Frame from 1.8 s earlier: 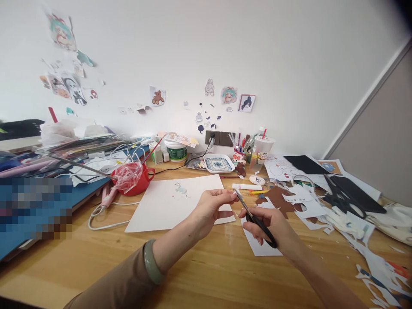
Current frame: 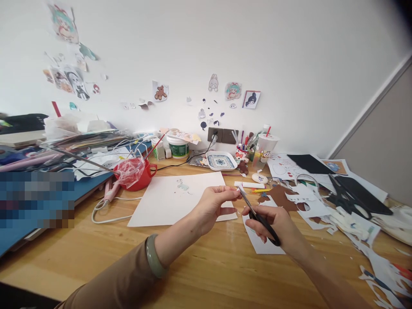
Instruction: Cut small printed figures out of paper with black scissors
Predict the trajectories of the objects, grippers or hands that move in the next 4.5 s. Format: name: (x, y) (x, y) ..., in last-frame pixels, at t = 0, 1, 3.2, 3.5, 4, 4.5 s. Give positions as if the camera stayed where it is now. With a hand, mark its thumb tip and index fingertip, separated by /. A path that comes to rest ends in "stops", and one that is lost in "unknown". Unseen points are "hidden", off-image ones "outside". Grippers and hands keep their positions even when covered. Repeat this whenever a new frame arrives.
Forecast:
black scissors: (257, 218) (259, 216) (278, 214) (279, 216) (281, 215) (278, 214)
tiny printed paper piece: (240, 190) (241, 188) (263, 190) stops
brown teddy bear cutout: (243, 167) hidden (248, 168) (253, 156) (256, 137) (236, 132)
left hand: (241, 193)/(240, 196) (237, 190)/(236, 191) (245, 161)/(243, 159) (251, 153)/(250, 151) (246, 126)/(249, 128) (239, 120)/(241, 122)
right hand: (244, 219)/(244, 218) (246, 218)/(246, 217) (272, 225)/(269, 219) (271, 226)/(269, 220) (268, 216)/(266, 217) (264, 215)/(262, 216)

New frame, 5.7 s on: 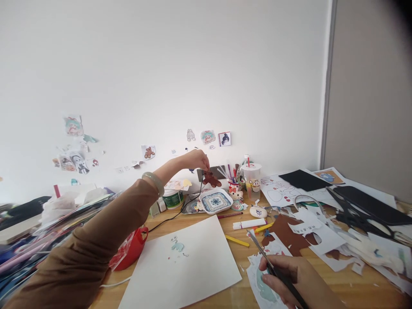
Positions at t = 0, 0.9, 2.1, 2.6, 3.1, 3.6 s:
brown teddy bear cutout: (210, 179) (205, 178) (201, 178) (198, 184) (192, 207) (191, 212)
left hand: (207, 169)/(208, 170) (202, 168)/(205, 170) (196, 167)/(204, 167) (194, 174)/(201, 172) (198, 198)/(199, 196) (195, 202)/(196, 199)

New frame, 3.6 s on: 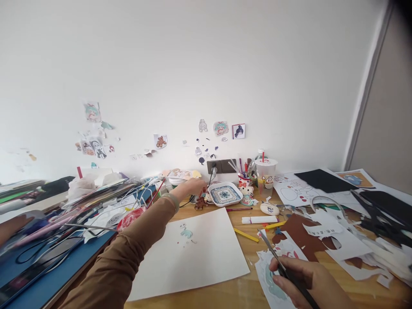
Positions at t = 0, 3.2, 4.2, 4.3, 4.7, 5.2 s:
black scissors: (283, 269) (277, 277) (259, 281) (259, 283) stops
tiny printed paper piece: (261, 233) (254, 243) (235, 240) (236, 241) (235, 243) (236, 249)
left hand: (204, 193)/(205, 190) (225, 174)/(223, 172) (232, 245)/(232, 243) (232, 246)/(231, 246) (231, 247)/(231, 249) (234, 250)/(234, 254)
right hand: (266, 275)/(269, 278) (273, 298)/(270, 289) (244, 285)/(245, 282) (244, 287)/(244, 283) (244, 287)/(246, 285) (245, 291)/(247, 287)

